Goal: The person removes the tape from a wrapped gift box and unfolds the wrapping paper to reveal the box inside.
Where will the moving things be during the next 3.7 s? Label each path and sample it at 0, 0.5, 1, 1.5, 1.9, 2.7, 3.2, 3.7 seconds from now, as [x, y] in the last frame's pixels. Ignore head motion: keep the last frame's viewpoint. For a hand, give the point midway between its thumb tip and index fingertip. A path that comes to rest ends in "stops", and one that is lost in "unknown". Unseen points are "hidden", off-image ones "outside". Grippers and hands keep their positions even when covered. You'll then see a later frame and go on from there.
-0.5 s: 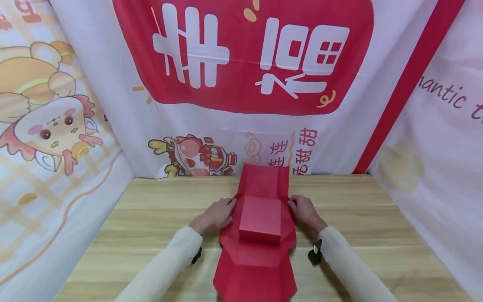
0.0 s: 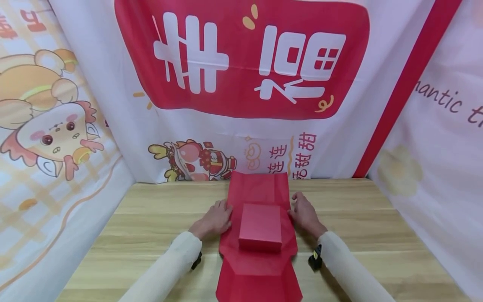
left hand: [229, 213] [231, 218] [233, 226] [234, 228] [233, 230] [227, 243] [225, 242] [224, 238]
right hand: [286, 205] [280, 207] [277, 218] [278, 220] [277, 224] [280, 240] stops

